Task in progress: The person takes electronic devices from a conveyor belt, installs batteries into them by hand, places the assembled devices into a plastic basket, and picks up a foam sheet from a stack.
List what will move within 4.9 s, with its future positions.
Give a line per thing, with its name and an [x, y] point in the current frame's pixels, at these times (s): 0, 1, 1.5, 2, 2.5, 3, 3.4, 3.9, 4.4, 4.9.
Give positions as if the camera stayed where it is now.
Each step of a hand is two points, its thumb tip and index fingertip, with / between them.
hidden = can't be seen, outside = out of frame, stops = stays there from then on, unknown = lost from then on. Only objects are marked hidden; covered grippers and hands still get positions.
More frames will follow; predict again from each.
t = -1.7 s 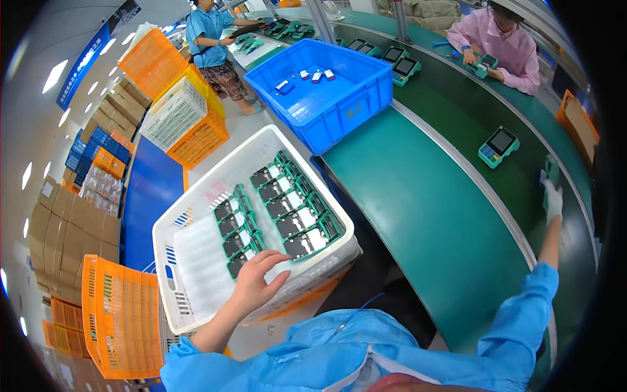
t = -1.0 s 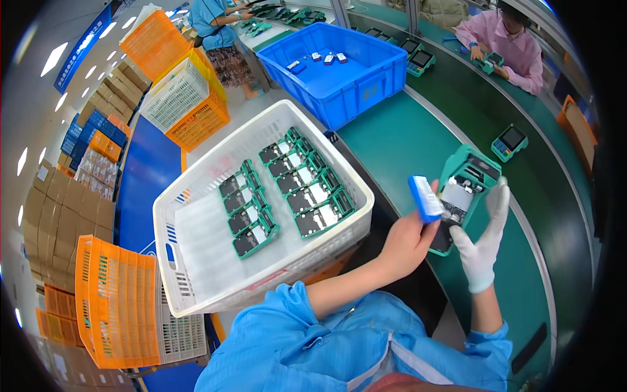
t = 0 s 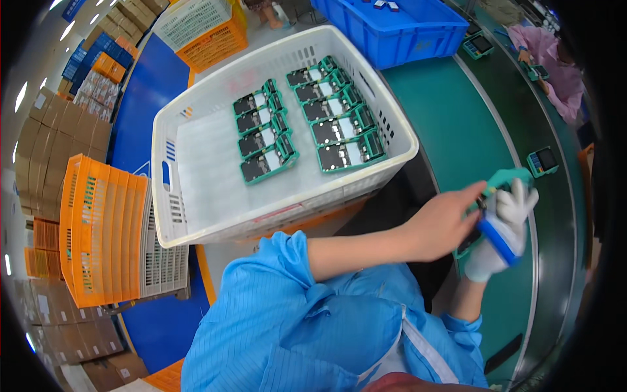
green payment terminal: [490, 206] [275, 194] [274, 188] stops
blue battery pack: [498, 242] [484, 134] [412, 3] hidden hidden hidden hidden hidden hidden hidden
green payment terminal: [542, 162] [542, 162] [542, 162] [558, 193] [557, 208] [502, 184] [495, 189] [482, 211] [483, 205] [212, 120]
blue battery pack: hidden hidden hidden hidden [544, 201] [450, 170] [471, 224] [464, 236] [553, 242] [463, 200]
left hand: [467, 214]/[477, 177] [264, 213]/[263, 183] [266, 194]/[261, 173] [277, 174]/[277, 168] [323, 198]/[324, 194] [459, 202]/[458, 197] [450, 210]/[469, 173] [444, 219]/[455, 184] [444, 205]/[449, 180] [192, 122]/[194, 122]
right hand: [503, 217]/[499, 204] [492, 136]/[476, 143] [451, 53]/[452, 40] [541, 169]/[560, 172] [558, 213]/[566, 210] [487, 194]/[513, 168] [462, 191]/[473, 175] [452, 208]/[458, 199] [546, 235]/[547, 214] [476, 203]/[473, 218]

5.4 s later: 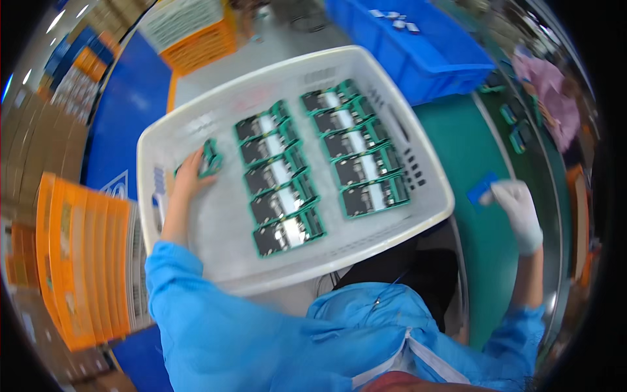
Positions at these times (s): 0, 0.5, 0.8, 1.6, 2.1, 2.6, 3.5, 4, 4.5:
green payment terminal: [519, 137] [519, 137] [519, 137] [519, 137] [549, 171] [546, 238] [519, 279] [242, 147] [205, 178]
blue battery pack: hidden hidden hidden hidden [526, 156] [510, 218] [519, 280] [540, 274] [541, 232]
left hand: [210, 177]/[201, 148] [200, 169]/[199, 140] [232, 136]/[238, 106] unknown
right hand: [493, 183]/[488, 199] [464, 86]/[461, 74] [488, 199]/[497, 186] [516, 160]/[533, 162] [533, 163]/[535, 158] [530, 234]/[527, 218] [522, 261]/[521, 245] [539, 269]/[533, 260] [538, 236]/[530, 223]

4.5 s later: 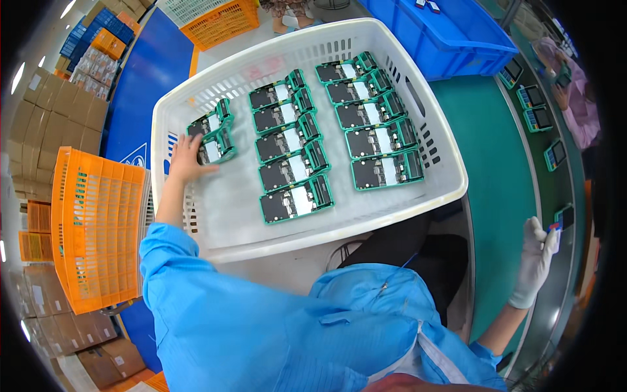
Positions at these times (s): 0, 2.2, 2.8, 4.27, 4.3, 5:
green payment terminal: [564, 217] [498, 197] [213, 175] [205, 172] [202, 175] [204, 169]
green payment terminal: [555, 155] [555, 155] [555, 155] [555, 155] [555, 155] [561, 205]
left hand: [206, 163]/[193, 137] [502, 212]/[495, 175] [207, 156]/[207, 160] [202, 196]/[196, 184] [198, 195]/[194, 186] [244, 182]/[233, 174]
right hand: [551, 240]/[545, 224] [491, 253]/[531, 219] [511, 239]/[520, 220] [498, 255]/[504, 243] [497, 252]/[503, 240] [549, 201]/[564, 215]

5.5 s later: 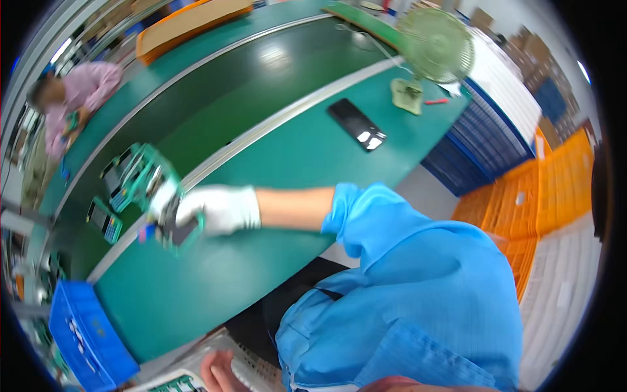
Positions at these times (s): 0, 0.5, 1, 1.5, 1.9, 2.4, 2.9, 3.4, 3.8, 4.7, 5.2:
green payment terminal: [163, 194] [207, 301] [209, 352] [233, 359] [221, 359] outside outside stops
blue battery pack: [148, 232] [232, 332] [267, 335] [223, 299] [225, 305] [191, 242] [189, 219] [163, 260] [130, 351] hidden hidden
green payment terminal: [125, 169] [125, 169] [125, 169] [125, 169] [125, 169] [125, 169] [125, 169] [125, 169] [125, 169] [190, 120] [173, 189]
left hand: [214, 367]/[211, 354] [225, 335]/[196, 323] [241, 331]/[204, 324] [245, 325]/[223, 318] [224, 331]/[212, 321] outside/[190, 387] outside outside outside outside [230, 364]/[229, 352]
right hand: [192, 236]/[179, 230] [217, 311]/[197, 248] [241, 316]/[218, 323] [227, 318]/[206, 316] [203, 319]/[194, 321] [177, 230]/[154, 272] [193, 231]/[171, 240] [167, 259]/[164, 275] [120, 354]/[138, 348] [185, 133]/[194, 97] [190, 173]/[173, 173]

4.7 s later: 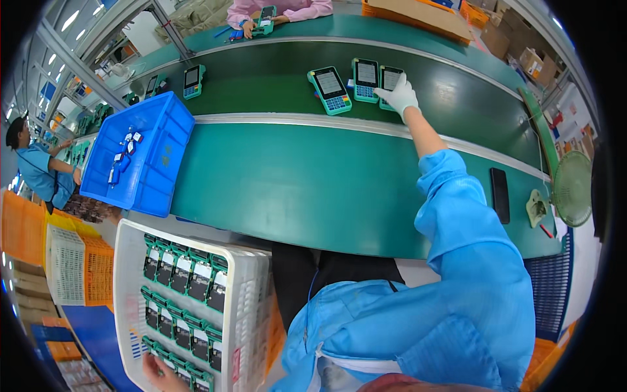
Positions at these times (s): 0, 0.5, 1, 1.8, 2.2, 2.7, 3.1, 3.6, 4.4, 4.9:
green payment terminal: [391, 86] [382, 122] [295, 256] [292, 250] [304, 247] [309, 245] [280, 276] outside stops
blue battery pack: hidden [358, 129] [277, 273] [329, 268] [337, 271] [339, 269] [424, 202] [394, 161] [110, 162] hidden
left hand: [156, 359]/[147, 355] [280, 280]/[287, 271] [323, 248]/[310, 229] [314, 269]/[277, 236] [308, 268]/[288, 245] [310, 264]/[291, 252] [282, 271]/[261, 261] outside/[204, 390] [204, 382]/[203, 386] [184, 383]/[184, 387]
right hand: [378, 91]/[402, 74] [396, 122]/[378, 110] [308, 239]/[288, 215] [301, 253]/[290, 226] [307, 252]/[296, 238] [316, 249]/[304, 245] [402, 196]/[372, 190] [379, 163]/[358, 172] [131, 167]/[136, 163] [368, 95]/[377, 72]

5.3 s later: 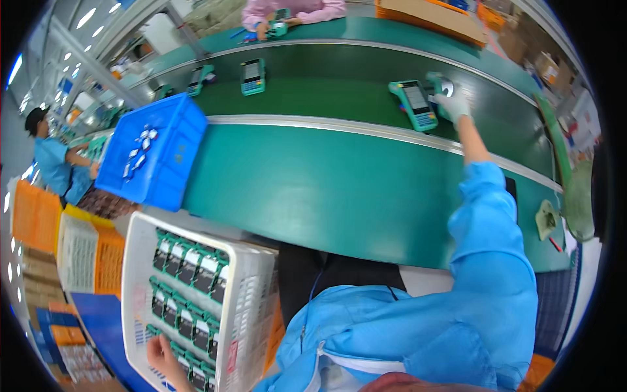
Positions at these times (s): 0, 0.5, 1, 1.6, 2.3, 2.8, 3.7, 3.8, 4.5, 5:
green payment terminal: [443, 95] [301, 259] [235, 307] [284, 262] [265, 171] [234, 174] stops
blue battery pack: hidden [326, 193] [330, 270] [332, 255] [393, 187] [289, 139] hidden hidden hidden hidden
green payment terminal: [415, 104] [415, 104] [415, 104] [415, 104] [415, 104] [415, 104] [427, 102] [398, 110] [303, 226] [317, 215]
blue battery pack: hidden hidden hidden hidden hidden hidden hidden [393, 119] [337, 222] [406, 141]
left hand: [161, 342]/[164, 346] [342, 250]/[348, 237] [313, 272]/[284, 242] [313, 256]/[311, 231] [253, 183]/[248, 172] [299, 198]/[296, 190] [308, 200]/[302, 199] [319, 197]/[315, 198] [320, 231]/[300, 199] [315, 219]/[310, 193]
right hand: [431, 91]/[449, 81] [389, 183]/[350, 180] [297, 244]/[286, 227] [308, 238]/[296, 234] [397, 191]/[403, 210] [287, 138]/[308, 156] [425, 80]/[433, 67] [413, 77]/[403, 71] [314, 203]/[293, 192] [398, 145]/[372, 158]

